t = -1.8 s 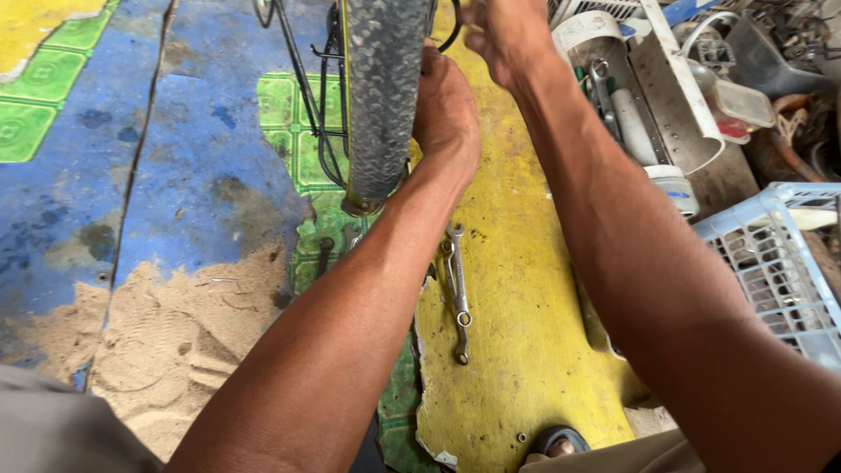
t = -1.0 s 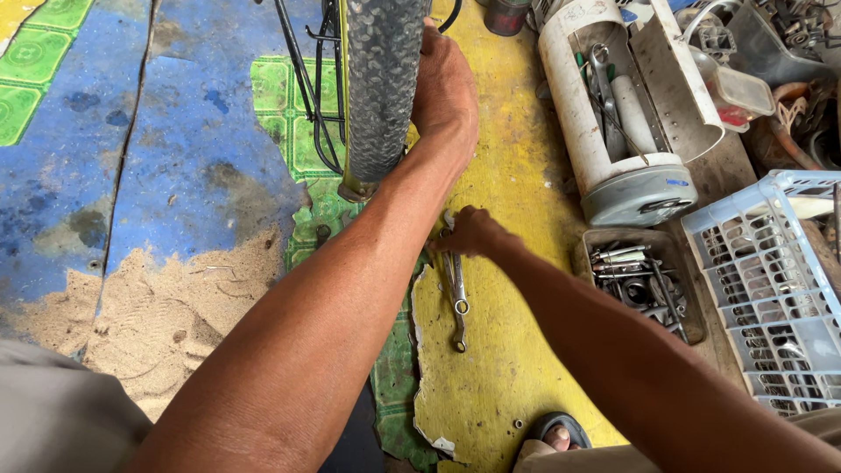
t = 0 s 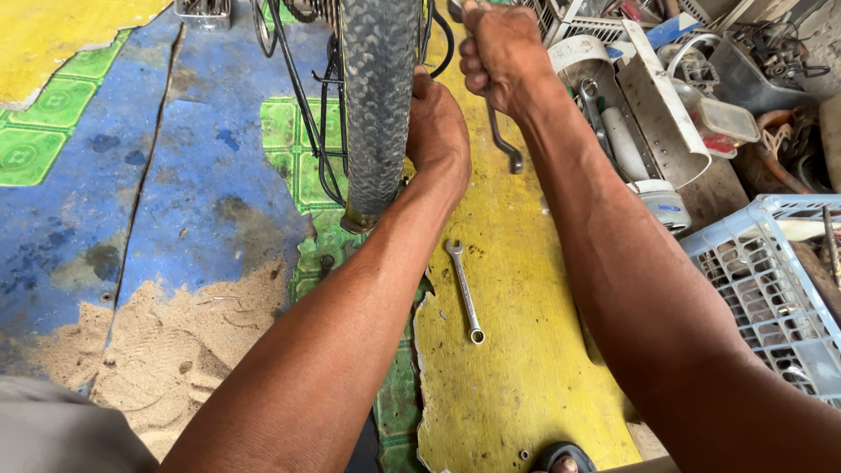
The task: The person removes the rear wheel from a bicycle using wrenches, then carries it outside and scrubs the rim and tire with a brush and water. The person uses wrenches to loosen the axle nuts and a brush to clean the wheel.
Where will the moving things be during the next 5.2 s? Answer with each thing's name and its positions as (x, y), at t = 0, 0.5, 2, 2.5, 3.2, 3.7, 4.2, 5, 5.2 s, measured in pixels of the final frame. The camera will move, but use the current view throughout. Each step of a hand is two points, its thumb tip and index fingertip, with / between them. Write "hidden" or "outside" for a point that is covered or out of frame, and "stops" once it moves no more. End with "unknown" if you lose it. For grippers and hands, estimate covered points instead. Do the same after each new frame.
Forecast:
offset double ring wrench: (493, 112) (506, 75) (472, 96) (463, 83) (490, 71) (463, 87) (476, 91) (459, 75) (462, 83)
right hand: (469, 10)/(456, 22) outside/(455, 16) (448, 8)/(444, 20) (444, 2)/outside outside (442, 6)/(440, 17) (456, 2)/(450, 4) (444, 1)/outside (446, 4)/outside

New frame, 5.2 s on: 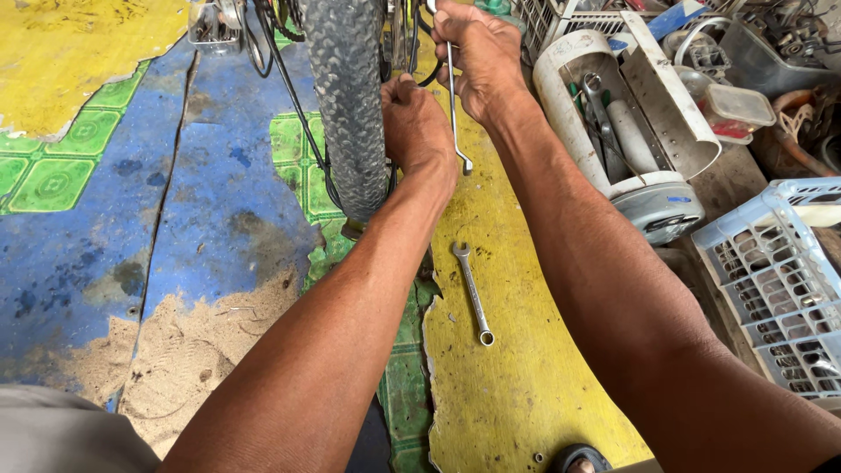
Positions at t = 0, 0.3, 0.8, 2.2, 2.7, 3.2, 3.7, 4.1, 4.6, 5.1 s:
offset double ring wrench: (452, 89) (457, 94) hidden (449, 72) (452, 81) (455, 76) (458, 76) (459, 69) (460, 72) (481, 110)
right hand: (433, 13)/outside (444, 14)/(440, 14) unknown

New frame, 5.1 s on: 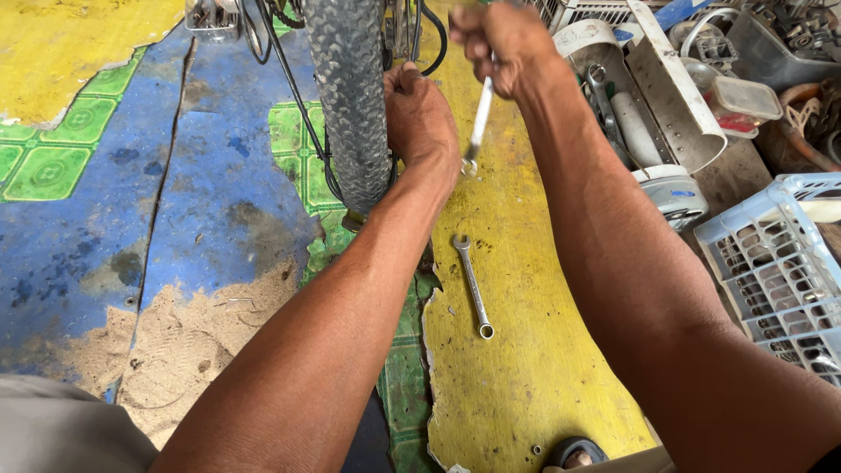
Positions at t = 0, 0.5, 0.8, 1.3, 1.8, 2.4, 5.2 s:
offset double ring wrench: (484, 102) (493, 219) (494, 250) (509, 265) (519, 261) (506, 273) (505, 271)
right hand: (459, 16)/(455, 27) (456, 192)/(458, 190) (452, 224)/(465, 226) (479, 236)/(488, 239) (502, 224)/(508, 231) (497, 240)/(504, 238) unknown

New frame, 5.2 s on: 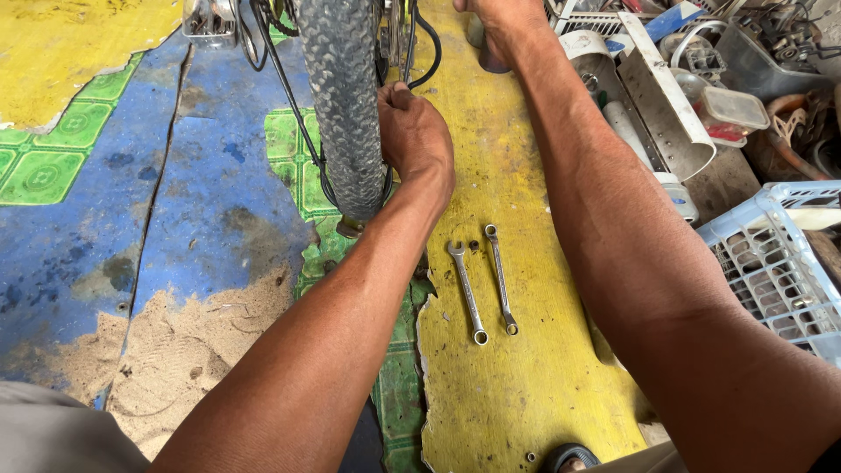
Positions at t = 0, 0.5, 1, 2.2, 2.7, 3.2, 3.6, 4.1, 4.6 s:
dark open-end wrench: hidden hidden (427, 203) (398, 280) (392, 287) stops
bicycle rear wheel: (344, 100) (344, 100) (344, 100) (344, 100) (344, 100) (343, 27) (339, 30) (353, 48) (351, 51)
left hand: (398, 86)/(410, 88) (410, 152)/(414, 151) (423, 224)/(426, 223) (373, 258)/(362, 256) (245, 61)/(242, 65) outside outside outside outside

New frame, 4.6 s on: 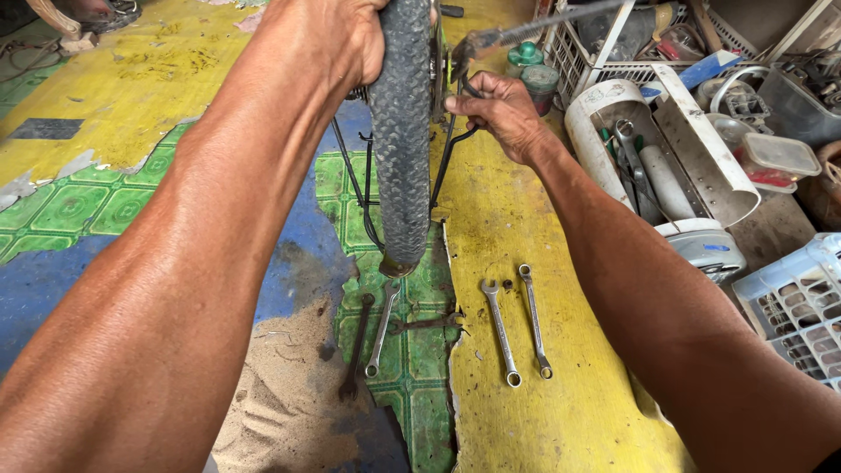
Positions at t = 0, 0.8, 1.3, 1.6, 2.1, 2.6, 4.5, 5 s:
bicycle rear wheel: (402, 121) (409, 122) (410, 115) (412, 114) (412, 119) (415, 116) (416, 69) (418, 63)
left hand: outside outside outside outside outside outside outside outside/(333, 21)
right hand: (447, 100)/(467, 102) (459, 107)/(465, 88) (456, 112)/(457, 124) (459, 108)/(468, 125) (460, 102)/(468, 123) (465, 102)/(470, 125) outside outside

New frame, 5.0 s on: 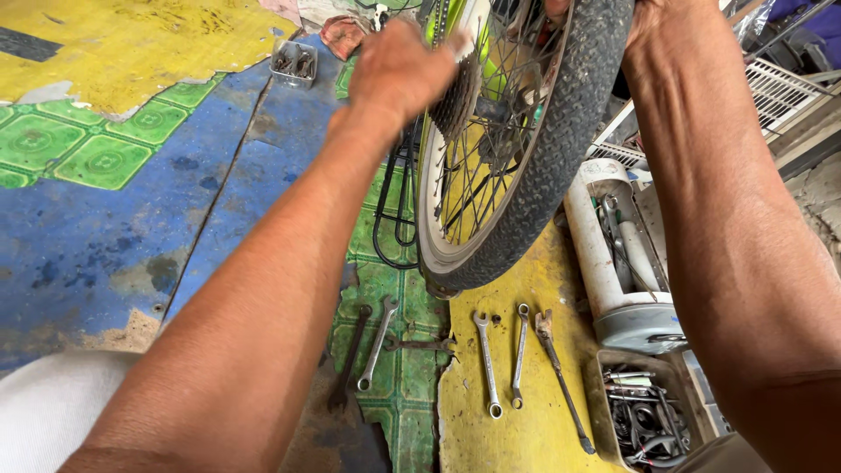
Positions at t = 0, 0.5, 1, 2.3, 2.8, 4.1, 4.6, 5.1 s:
bicycle rear wheel: (515, 125) (516, 119) (518, 113) (546, 51) (624, 32) hidden hidden outside
left hand: (460, 39)/(419, 54) (394, 39)/(374, 25) (404, 12)/outside (401, 65)/(379, 54) (433, 96)/(393, 68) (499, 64)/(434, 47) outside outside

